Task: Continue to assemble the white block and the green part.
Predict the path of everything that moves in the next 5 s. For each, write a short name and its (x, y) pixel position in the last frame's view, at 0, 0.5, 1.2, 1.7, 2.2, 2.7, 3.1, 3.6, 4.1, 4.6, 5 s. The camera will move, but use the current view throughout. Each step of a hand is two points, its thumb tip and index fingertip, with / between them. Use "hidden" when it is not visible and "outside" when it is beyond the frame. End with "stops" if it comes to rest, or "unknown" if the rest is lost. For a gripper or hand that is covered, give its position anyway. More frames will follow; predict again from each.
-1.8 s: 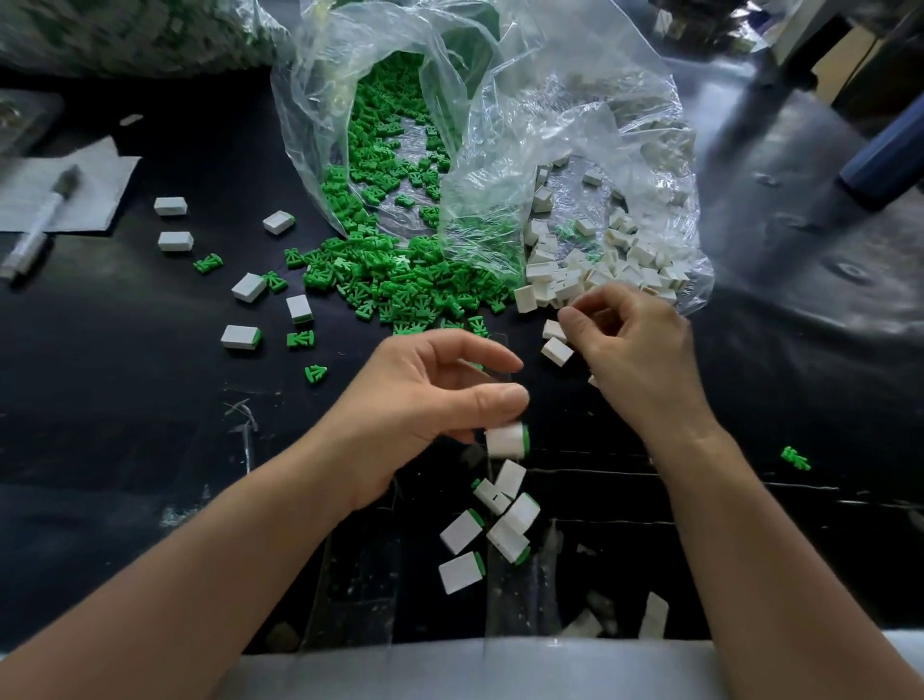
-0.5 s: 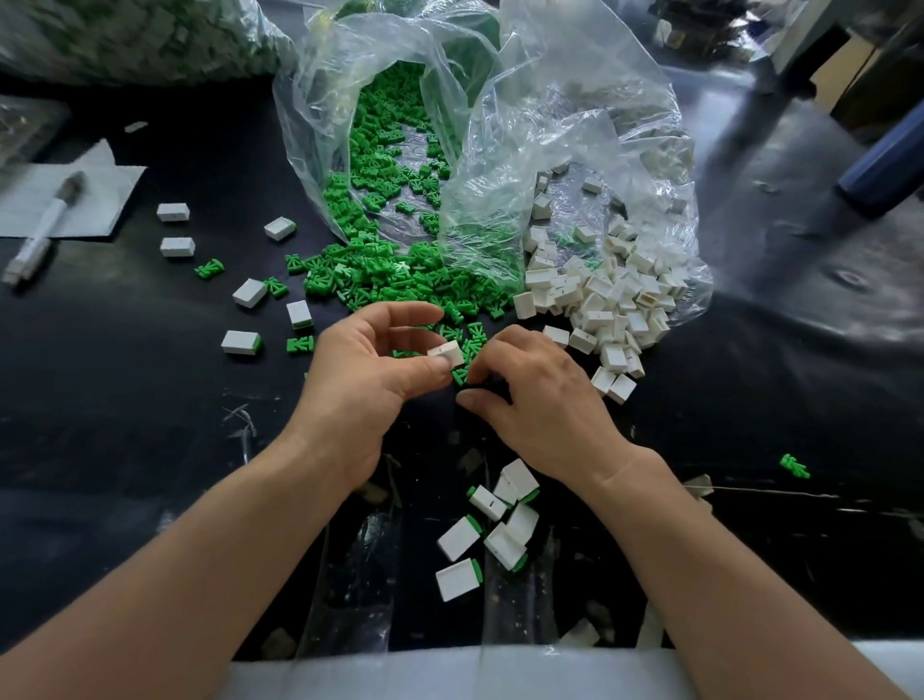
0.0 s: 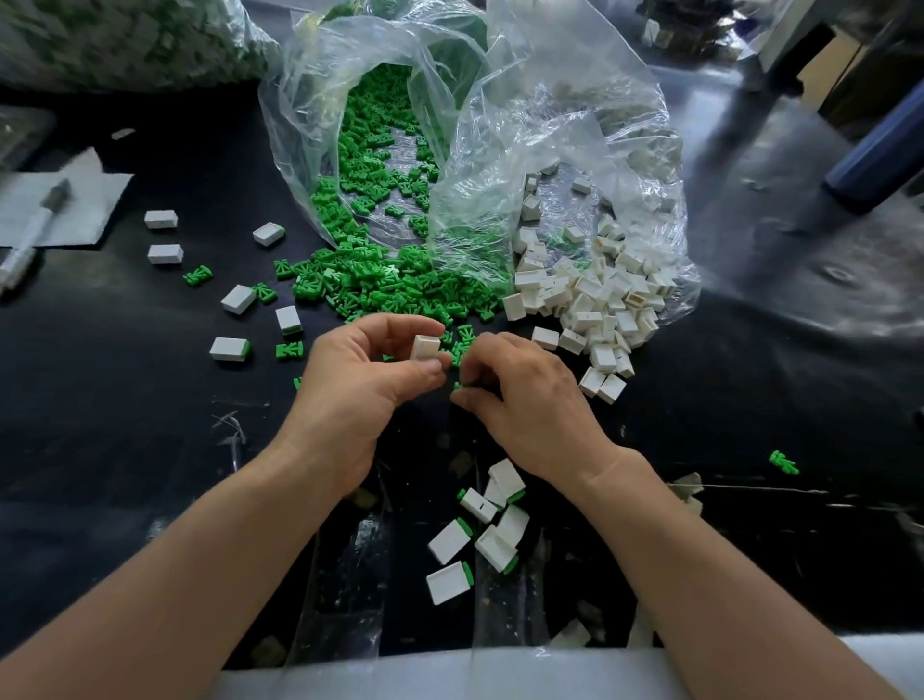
white block: (424, 348) (452, 358) (456, 367) (454, 384) (452, 400) (470, 367) (466, 362) (470, 373) stops
small green plastic clip: (458, 385) (491, 351) (472, 360) (469, 382) (476, 375) (485, 366) (481, 359) (475, 364) hidden hidden hidden
left hand: (445, 369)/(448, 330) (467, 369)/(472, 347) (474, 372)/(466, 336) (475, 391)/(461, 309) (472, 408)/(472, 298) (484, 385)/(476, 295) (482, 377)/(475, 294) (463, 369)/(473, 299) (465, 381)/(479, 310) (472, 382)/(477, 311) (474, 380)/(476, 306)
right hand: (448, 387)/(459, 371) (481, 341)/(491, 329) (468, 352)/(461, 359) (468, 375)/(493, 401) (460, 393)/(480, 409) (485, 320)/(433, 407) (489, 316)/(400, 390) (474, 326)/(435, 406) (467, 340)/(443, 410) (461, 335)/(423, 370) (471, 331)/(443, 406)

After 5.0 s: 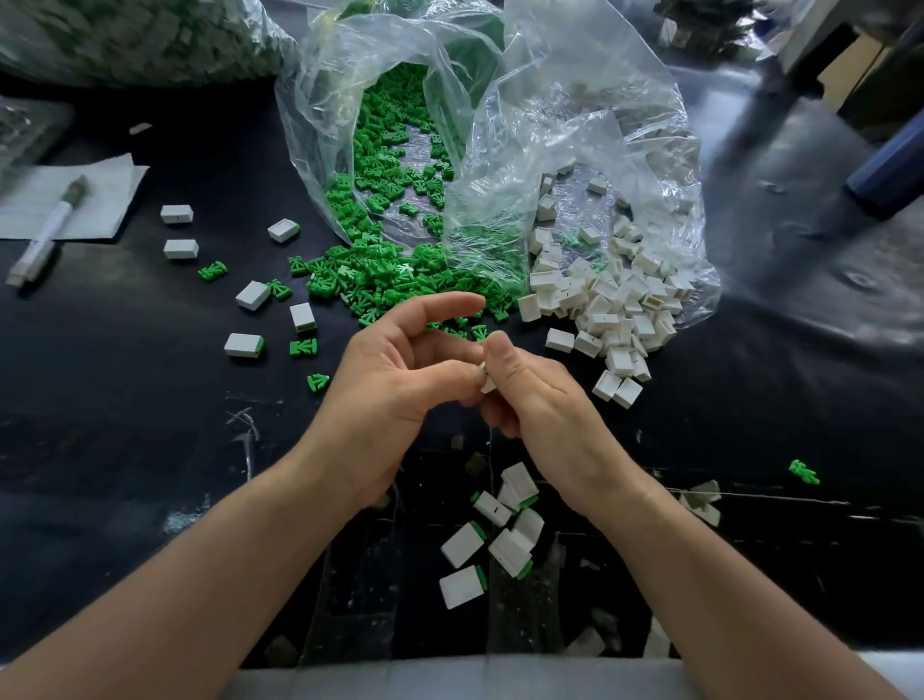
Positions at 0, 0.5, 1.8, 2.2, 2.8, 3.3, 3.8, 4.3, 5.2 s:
white block: (487, 381) (491, 423) (445, 500) stops
small green plastic clip: hidden (512, 415) (464, 495) stops
white block: (560, 339) hidden (444, 345) (445, 349) (453, 349) (460, 363) (467, 365) (469, 370) (484, 367)
small green plastic clip: hidden hidden (481, 357) (481, 357) (492, 348) (500, 346) (486, 358) (490, 369) (510, 366)
left hand: (491, 382)/(494, 307) (533, 410)/(525, 350) (447, 345)/(453, 325) (452, 359)/(459, 327) (461, 357)/(461, 335) (475, 377)/(463, 351) (482, 379)/(485, 342) (487, 375)/(483, 339) (499, 378)/(493, 314)
right hand: (488, 331)/(457, 407) (540, 322)/(540, 320) (487, 367)/(477, 344) (478, 358)/(470, 314) (493, 349)/(496, 339) (498, 341)/(487, 334) (484, 358)/(472, 341) (486, 364)/(499, 393) (531, 306)/(481, 379)

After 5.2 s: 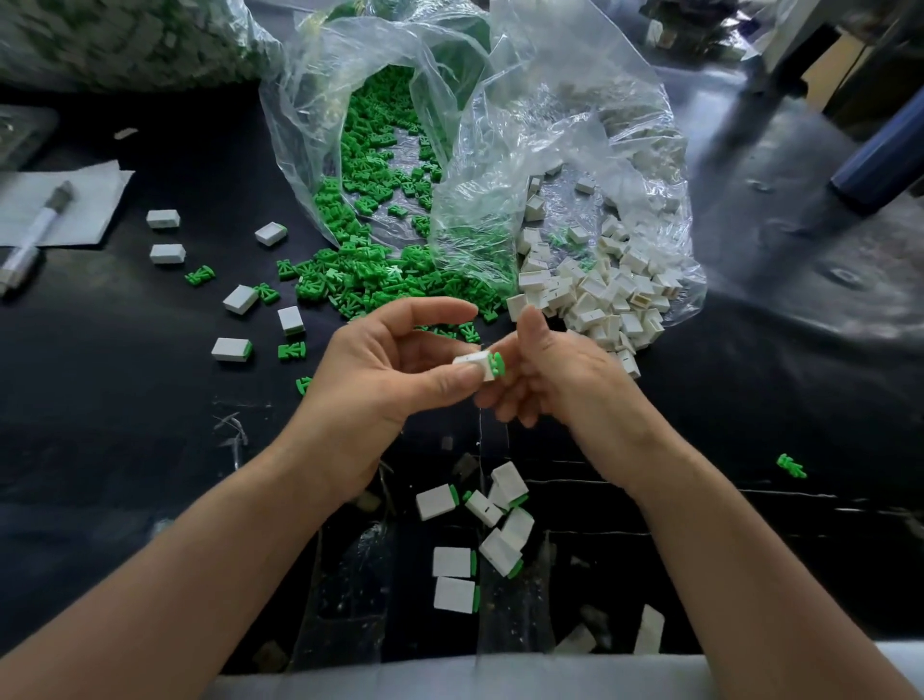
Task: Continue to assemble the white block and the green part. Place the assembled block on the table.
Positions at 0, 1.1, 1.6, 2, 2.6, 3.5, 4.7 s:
white block: (472, 367) (466, 370) (476, 377) (467, 382) (463, 388) (491, 436) (464, 533)
small green plastic clip: (497, 365) (478, 367) (475, 364) hidden hidden (513, 428) (484, 542)
left hand: (486, 377)/(480, 314) (487, 383)/(487, 319) (486, 377)/(488, 313) (465, 384)/(484, 325) (459, 393)/(487, 332) (506, 402)/(516, 361) (458, 370)/(475, 333)
right hand: (517, 306)/(469, 379) (469, 330)/(465, 407) (471, 332)/(454, 403) (465, 339)/(440, 409) (466, 345)/(416, 385) (539, 322)/(546, 335) (477, 339)/(469, 350)

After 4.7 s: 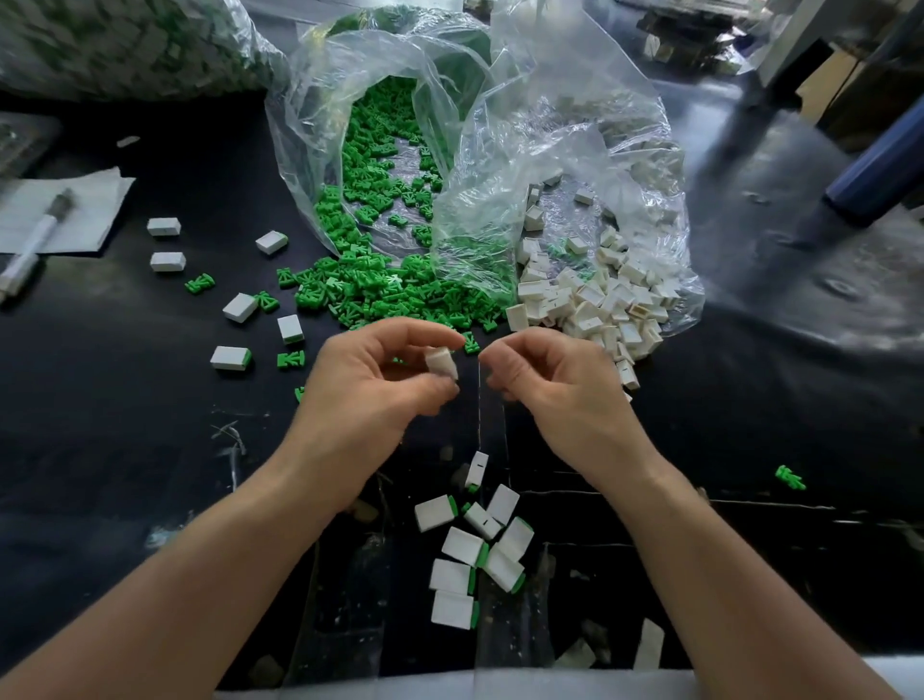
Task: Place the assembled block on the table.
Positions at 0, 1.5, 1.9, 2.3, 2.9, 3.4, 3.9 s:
white block: (442, 364) (458, 370) (455, 371) (458, 389) (459, 421) (467, 381) (477, 376)
small green plastic clip: hidden (474, 365) (475, 370) (470, 386) (479, 381) (489, 377) (491, 373)
left hand: (457, 380)/(474, 344) (471, 382)/(467, 361) (469, 383)/(463, 351) (474, 404)/(462, 342) (473, 430)/(485, 340) (481, 396)/(477, 325) (488, 387)/(476, 317)
right hand: (476, 349)/(468, 360) (472, 359)/(465, 353) (474, 358)/(470, 382) (473, 377)/(486, 406) (463, 408)/(482, 424) (494, 329)/(438, 421) (493, 333)/(441, 398)

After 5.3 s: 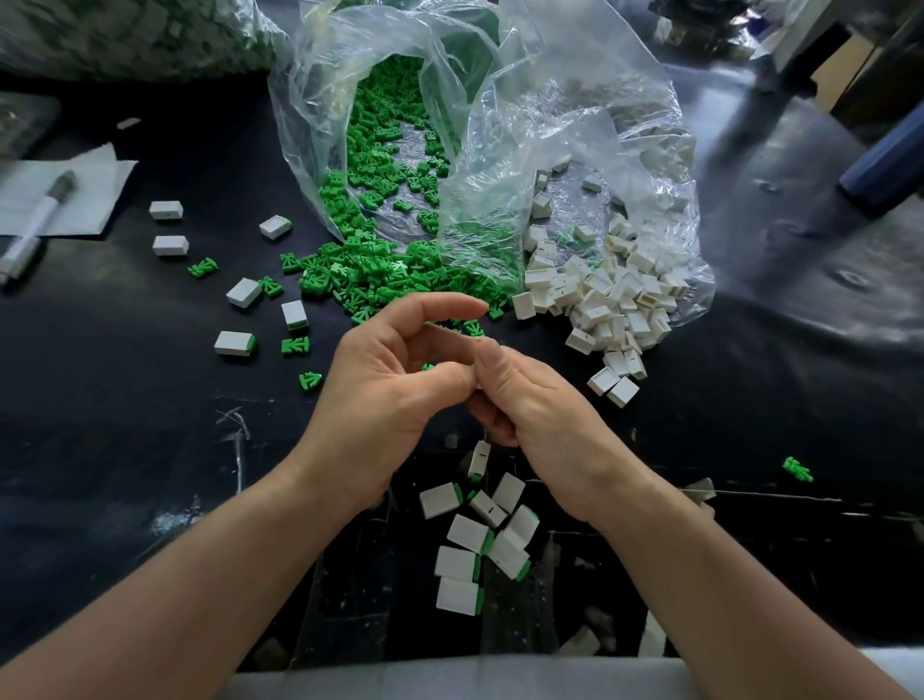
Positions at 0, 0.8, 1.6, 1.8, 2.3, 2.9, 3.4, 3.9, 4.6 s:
white block: hidden (486, 380) (415, 540) stops
small green plastic clip: hidden (497, 362) (411, 517) stops
white block: (580, 341) (580, 341) (580, 341) (576, 348) (467, 358) (419, 324) (432, 334) (437, 336) (451, 359)
small green plastic clip: hidden hidden (436, 371) (436, 371) (436, 371) (436, 371) (465, 368) (511, 337) (499, 337)
left hand: (482, 375)/(494, 314) (502, 369)/(497, 310) (437, 306)/(447, 290) (427, 301)/(437, 291) (486, 368)/(479, 339) (418, 329)/(425, 306) (432, 336)/(441, 318) (438, 340)/(448, 318) (465, 359)/(479, 328)
right hand: (470, 341)/(420, 369) (514, 304)/(455, 425) (575, 333)/(570, 310) (579, 339)/(562, 320) (468, 364)/(472, 347) (433, 377)/(429, 343) (465, 366)/(459, 352) (494, 342)/(497, 332) (490, 334)/(499, 321)

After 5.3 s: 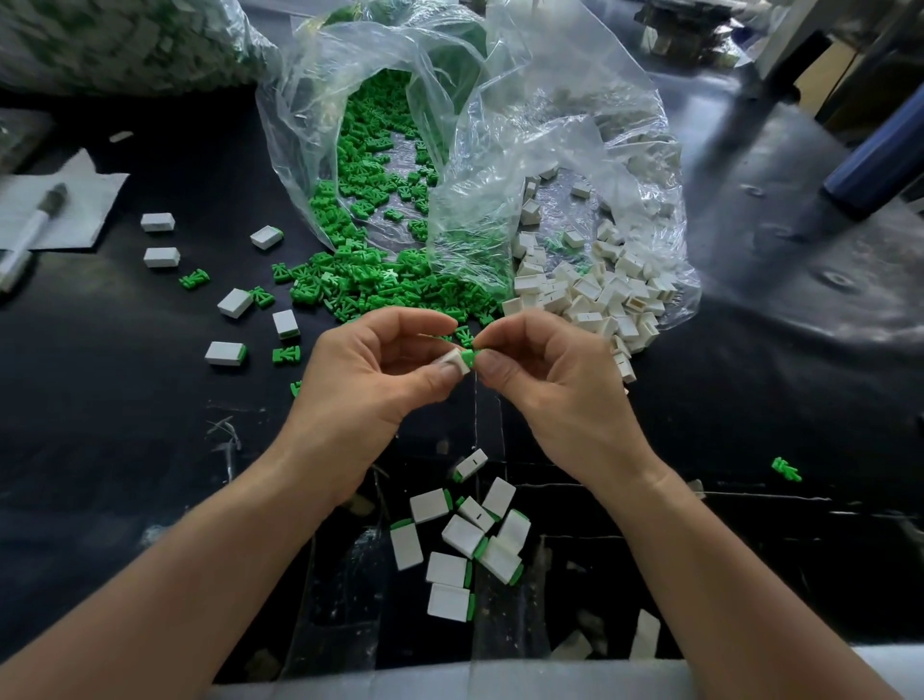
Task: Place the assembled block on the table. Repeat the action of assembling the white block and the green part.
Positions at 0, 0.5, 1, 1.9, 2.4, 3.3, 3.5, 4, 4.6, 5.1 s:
white block: (453, 362) (456, 370) (456, 387) (469, 367) (468, 386) hidden hidden (467, 379) (426, 465) (426, 465)
small green plastic clip: (468, 358) (467, 367) (470, 382) (485, 365) (466, 371) hidden hidden (465, 362) (406, 468) (406, 468)
left hand: (469, 370)/(466, 326) (468, 376)/(465, 332) (475, 399)/(474, 329) (481, 379)/(478, 320) (471, 380)/(480, 328) (468, 388)/(484, 336) (466, 388)/(481, 335) (470, 378)/(469, 319) (436, 347)/(440, 309) (430, 343)/(436, 314)
right hand: (466, 357)/(468, 347) (467, 359)/(470, 393) (463, 381)/(485, 409) (488, 322)/(442, 395) (474, 336)/(443, 403) (454, 345)/(454, 403) (450, 344)/(451, 399) (467, 331)/(447, 395) (457, 367)/(459, 414) (569, 340)/(558, 317)

